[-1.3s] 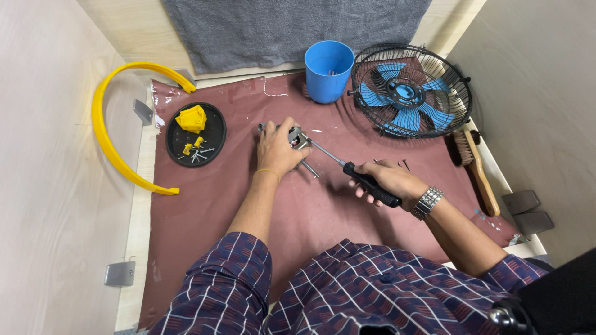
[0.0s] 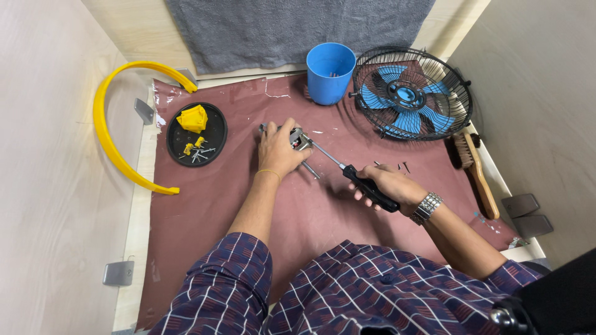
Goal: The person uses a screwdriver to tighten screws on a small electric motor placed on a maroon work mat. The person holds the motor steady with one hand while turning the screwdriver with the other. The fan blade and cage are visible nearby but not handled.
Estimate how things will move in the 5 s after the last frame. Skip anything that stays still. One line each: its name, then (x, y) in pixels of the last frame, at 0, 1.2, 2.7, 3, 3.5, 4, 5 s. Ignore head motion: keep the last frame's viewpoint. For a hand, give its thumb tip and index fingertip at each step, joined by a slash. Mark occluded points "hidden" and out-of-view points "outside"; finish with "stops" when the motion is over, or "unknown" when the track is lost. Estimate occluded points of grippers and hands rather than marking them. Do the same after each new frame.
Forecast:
right hand: (362, 172)/(354, 187) (362, 173)/(356, 186) (357, 178)/(357, 186) (357, 179)/(357, 185) (357, 179)/(355, 185) (361, 175)/(354, 187) (351, 181)/(353, 186)

